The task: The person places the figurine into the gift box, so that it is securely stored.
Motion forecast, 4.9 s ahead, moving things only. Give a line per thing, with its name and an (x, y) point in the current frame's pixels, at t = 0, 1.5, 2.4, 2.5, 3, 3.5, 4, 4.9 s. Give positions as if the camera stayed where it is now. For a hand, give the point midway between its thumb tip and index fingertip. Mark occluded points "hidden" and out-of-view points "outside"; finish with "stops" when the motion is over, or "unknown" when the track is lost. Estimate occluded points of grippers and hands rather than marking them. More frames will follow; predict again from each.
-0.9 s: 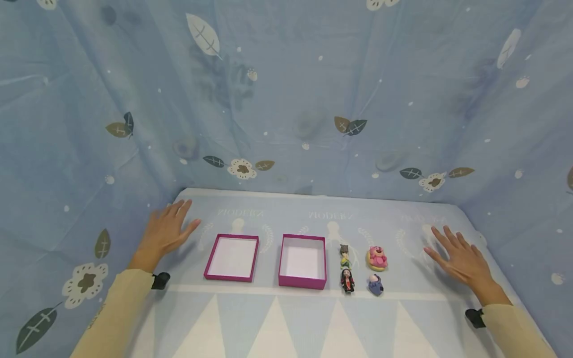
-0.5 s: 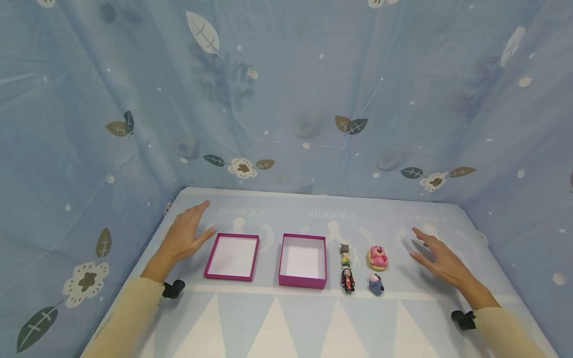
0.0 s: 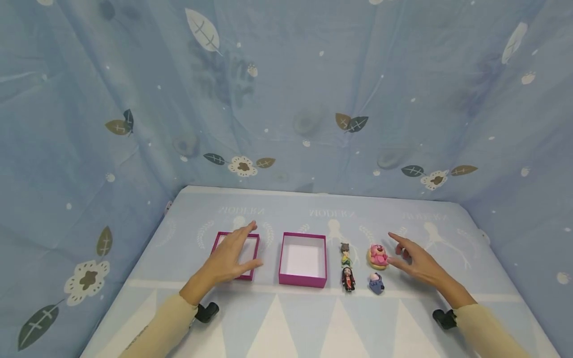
pink bear figurine: (378, 257) (378, 256) (375, 246) (373, 244) (350, 241) (337, 243) (331, 246) (316, 245)
left hand: (256, 242) (283, 263) stops
right hand: (386, 247) (375, 258) (372, 246) (370, 244) (346, 243) (334, 245) (326, 247) (314, 246)

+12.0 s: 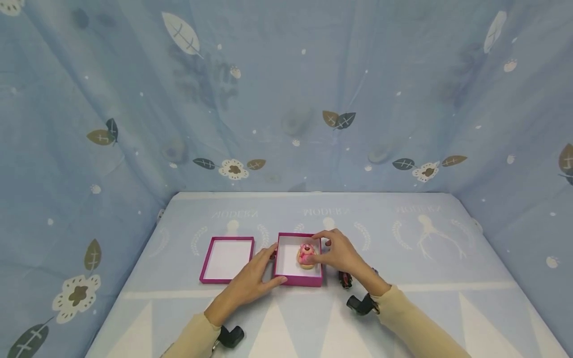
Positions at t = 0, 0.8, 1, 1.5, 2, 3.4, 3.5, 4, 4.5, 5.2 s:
black and red girl figurine: (346, 278) (346, 278) (346, 278) (346, 278) (346, 278) (346, 278) (346, 278) (346, 278) (346, 278) (336, 272)
right hand: (308, 250) (346, 224) (351, 227) (350, 239) (342, 244) (337, 250) stops

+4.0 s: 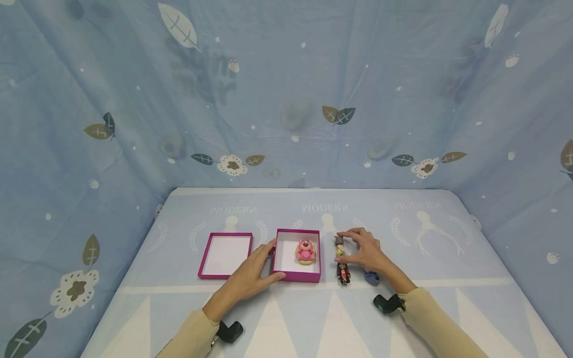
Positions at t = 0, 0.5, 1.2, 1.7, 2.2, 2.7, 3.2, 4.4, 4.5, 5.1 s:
boy figurine in yellow shirt: (339, 248) (340, 247) (340, 247) (340, 248) (340, 248) (341, 248) (341, 248) (341, 239) (341, 237) (331, 235)
right hand: (335, 247) (336, 247) (336, 246) (335, 247) (335, 247) (336, 247) (337, 248) (338, 241) (338, 239) (328, 238)

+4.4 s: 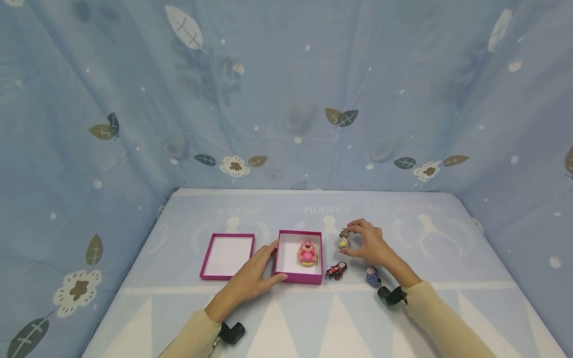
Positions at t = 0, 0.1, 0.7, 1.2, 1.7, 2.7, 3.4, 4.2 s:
boy figurine in yellow shirt: (344, 241) (343, 239) (334, 236) (323, 238) (312, 243) (299, 250) (292, 251) (292, 251)
right hand: (340, 242) (340, 241) (330, 239) (318, 242) (309, 246) (296, 254) (289, 254) (288, 253)

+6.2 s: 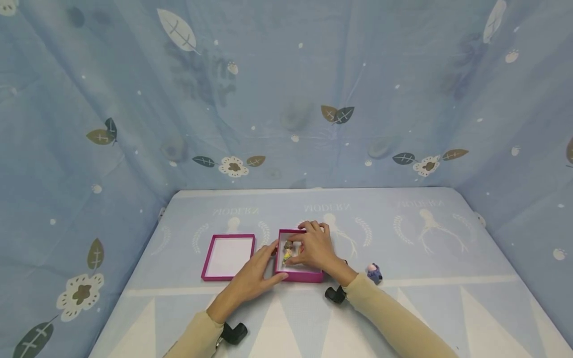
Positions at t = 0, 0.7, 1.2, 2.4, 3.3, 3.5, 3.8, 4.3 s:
right hand: (285, 252) (286, 253) (286, 253) (284, 251) (309, 241) (321, 241) (335, 246) (338, 250)

